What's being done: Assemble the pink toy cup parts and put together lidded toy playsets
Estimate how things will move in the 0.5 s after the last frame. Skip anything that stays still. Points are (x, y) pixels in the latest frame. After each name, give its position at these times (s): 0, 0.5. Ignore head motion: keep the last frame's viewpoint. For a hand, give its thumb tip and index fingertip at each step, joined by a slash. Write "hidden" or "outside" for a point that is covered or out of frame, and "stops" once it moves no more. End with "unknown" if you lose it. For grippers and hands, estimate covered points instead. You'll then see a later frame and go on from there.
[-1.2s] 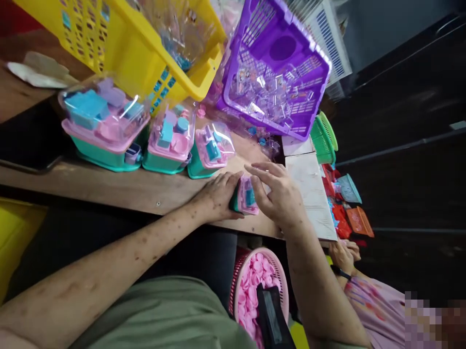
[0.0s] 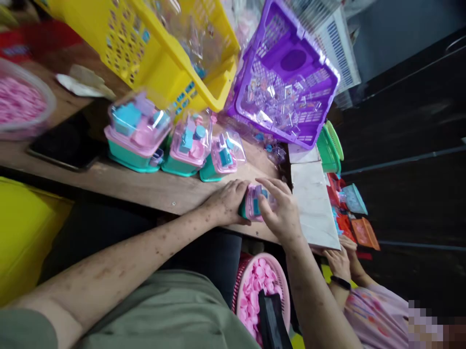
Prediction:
right hand: (261, 196)/(255, 182) (278, 195)/(260, 181)

